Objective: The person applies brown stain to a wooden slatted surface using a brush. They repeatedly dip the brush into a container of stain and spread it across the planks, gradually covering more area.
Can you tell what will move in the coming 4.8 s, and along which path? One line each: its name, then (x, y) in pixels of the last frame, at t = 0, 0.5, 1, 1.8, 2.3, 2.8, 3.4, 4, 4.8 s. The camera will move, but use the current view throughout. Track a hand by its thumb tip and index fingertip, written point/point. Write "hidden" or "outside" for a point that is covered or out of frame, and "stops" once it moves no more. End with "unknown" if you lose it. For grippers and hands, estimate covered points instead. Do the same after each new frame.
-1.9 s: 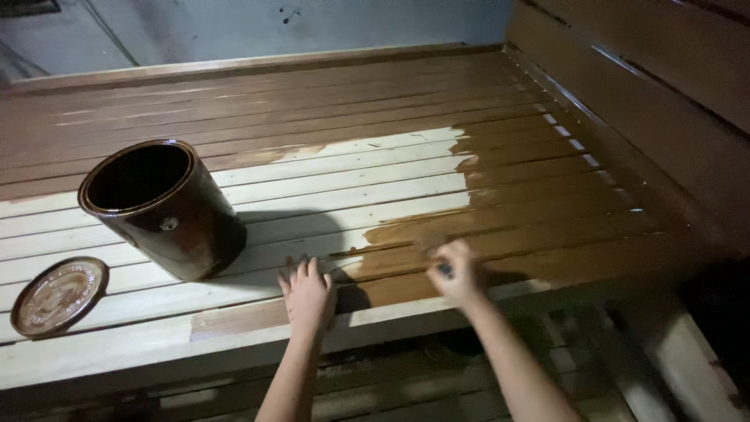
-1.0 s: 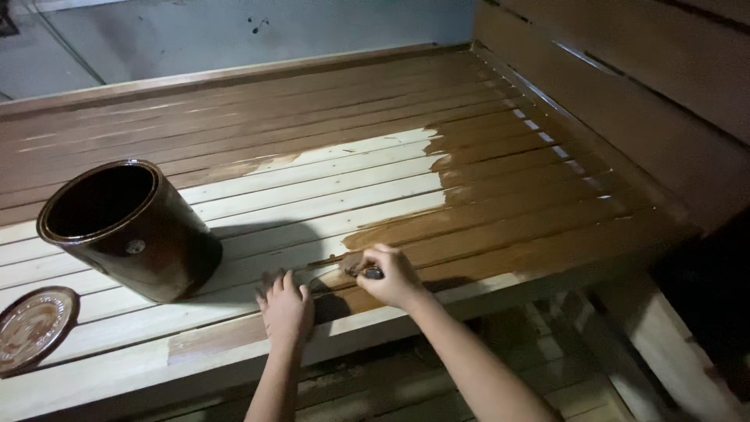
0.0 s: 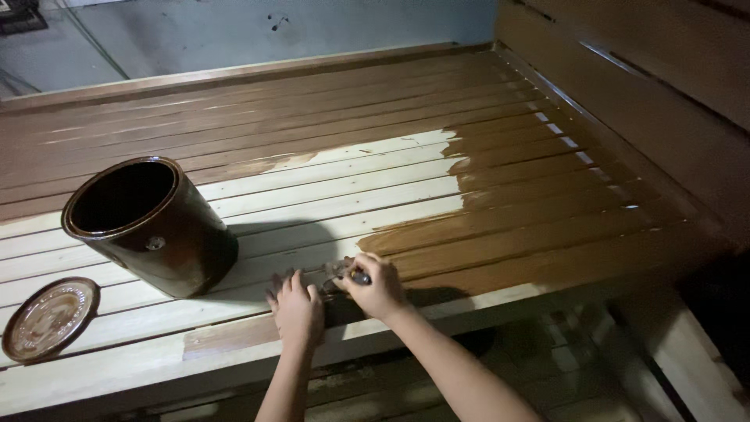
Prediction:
paintbrush with yellow and black handle: (348, 272) (529, 206) (401, 216) (439, 196) (437, 209) (389, 211) (498, 191) (487, 195) (487, 184)
left hand: (309, 285)/(296, 269) (311, 275)/(297, 264) (314, 268)/(296, 253) (324, 251)/(317, 232) (351, 236)/(340, 213) (351, 230)/(338, 204) (349, 226)/(337, 201) (349, 227)/(336, 204) (349, 231)/(337, 208)
right hand: (349, 273)/(354, 274) (530, 192)/(540, 195) (397, 209)/(400, 204) (423, 199)/(427, 192) (429, 185)/(424, 190) (372, 202)/(373, 214) (492, 161)/(492, 171) (498, 158)/(515, 159) (490, 152)/(493, 165)

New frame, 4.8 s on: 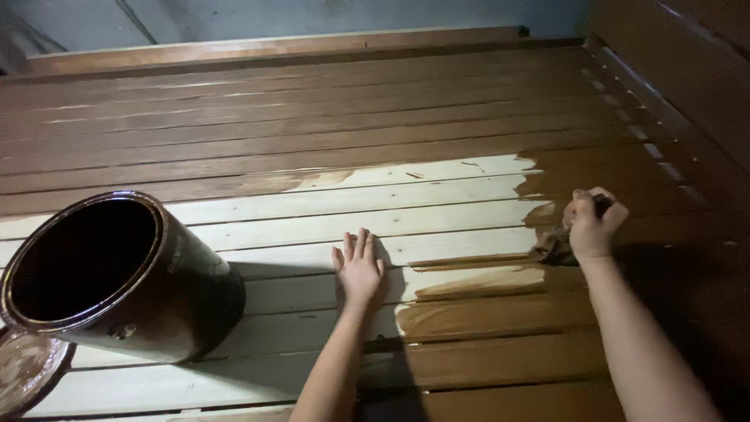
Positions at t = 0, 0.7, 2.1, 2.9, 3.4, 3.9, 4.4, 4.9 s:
paintbrush with yellow and black handle: (565, 233) (533, 242) (417, 215) (426, 212) (595, 199) (400, 198) (555, 168) (474, 189)
left hand: (380, 259)/(369, 230) (367, 253)/(356, 231) (370, 256)/(359, 231) (366, 255)/(360, 234) (361, 239)/(352, 217) stops
right hand: (575, 192)/(577, 210) (558, 205)/(544, 229) (416, 190)/(412, 205) (416, 196)/(418, 212) (610, 163)/(641, 160) (408, 155)/(401, 170) (556, 136)/(563, 144) (481, 150)/(479, 157)

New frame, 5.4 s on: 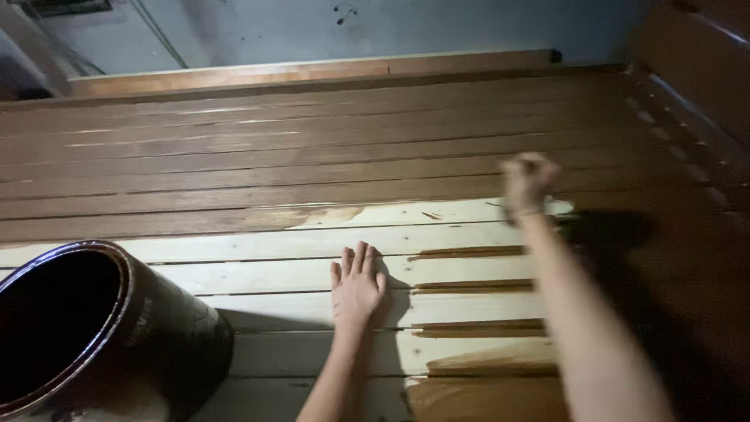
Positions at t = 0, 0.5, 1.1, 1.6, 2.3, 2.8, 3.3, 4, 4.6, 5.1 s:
paintbrush with yellow and black handle: (518, 197) (534, 201) (449, 204) (616, 195) (416, 209) (605, 205) (445, 242) (452, 253) (565, 254) (589, 248)
left hand: (379, 274)/(367, 246) (376, 274)/(365, 245) (376, 277)/(364, 246) (370, 276)/(362, 247) (369, 274)/(361, 248) (371, 274)/(360, 249) (361, 271)/(351, 246) (363, 270)/(355, 247) (372, 268)/(360, 244) (382, 275)/(366, 248)
right hand: (510, 159)/(510, 171) (569, 151)/(557, 165) (448, 168)/(450, 185) (635, 148)/(656, 147) (420, 164)/(417, 187) (601, 189)/(621, 179) (456, 234)/(449, 239) (458, 253)/(449, 256) (592, 285)/(589, 262) (584, 269)/(591, 285)

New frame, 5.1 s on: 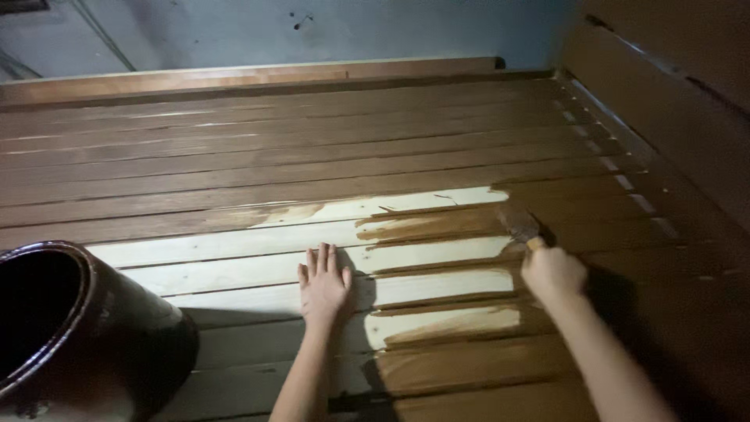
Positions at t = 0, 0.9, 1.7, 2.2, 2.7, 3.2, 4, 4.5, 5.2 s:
paintbrush with yellow and black handle: (527, 233) (421, 240) (380, 225) (469, 206) (516, 200) (478, 212) (485, 199) (539, 189) (532, 169)
right hand: (524, 252)/(531, 266) (417, 251)/(423, 276) (387, 239)/(389, 241) (470, 225)/(469, 215) (517, 212)/(523, 206) (491, 232)/(489, 218) (470, 217)/(475, 217) (528, 189)/(550, 189) (536, 143)/(560, 136)

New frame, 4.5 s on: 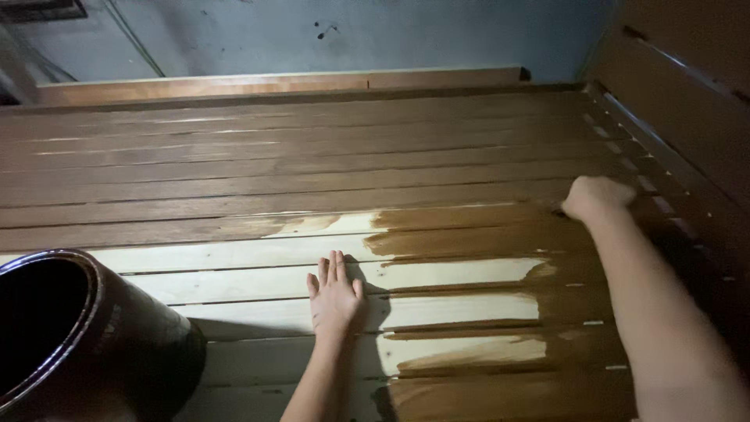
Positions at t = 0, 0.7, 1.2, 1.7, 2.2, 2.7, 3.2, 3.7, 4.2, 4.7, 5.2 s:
paintbrush with yellow and black handle: (567, 207) (560, 186) (415, 176) (543, 184) (543, 179) (353, 189) (579, 186) (395, 216) (438, 229) (553, 224) (512, 252)
left hand: (355, 281)/(335, 253) (352, 282)/(333, 253) (354, 284)/(335, 256) (350, 285)/(332, 254) (357, 284)/(335, 254) (362, 283)/(333, 258) (356, 281)/(330, 256) (356, 280)/(329, 255) (352, 279)/(329, 255) (352, 280)/(329, 255) (343, 279)/(318, 253)
right hand: (555, 207)/(580, 208) (565, 159)/(592, 152) (401, 165)/(425, 151) (563, 163)/(606, 156) (534, 161)/(567, 130) (349, 167)/(369, 154) (579, 165)/(630, 140) (391, 214)/(402, 213) (442, 249)/(446, 247) (542, 237)/(552, 250) (521, 277)/(526, 301)

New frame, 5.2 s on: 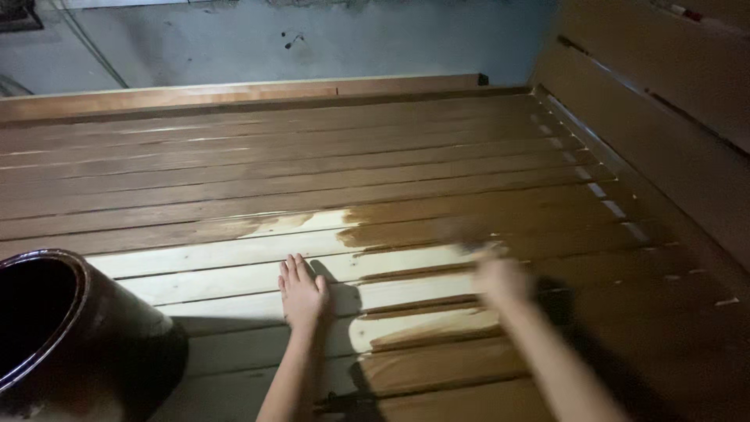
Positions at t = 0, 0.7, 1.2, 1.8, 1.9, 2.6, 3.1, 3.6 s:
paintbrush with yellow and black handle: (475, 241) (555, 235) (538, 211) (555, 209) (545, 212) (546, 215) (391, 225) (463, 215)
left hand: (319, 276)/(294, 253) (328, 290)/(308, 263) (329, 286)/(310, 260) (327, 287)/(309, 262) (328, 288)/(309, 263) (322, 289)/(305, 265) (324, 285)/(302, 257) (325, 284)/(291, 258)
right hand: (483, 263)/(489, 285) (549, 233)/(572, 227) (536, 205)/(550, 201) (552, 191)/(587, 177) (541, 193)/(573, 178) (557, 200)/(567, 195) (385, 217)/(400, 198) (464, 191)/(489, 176)

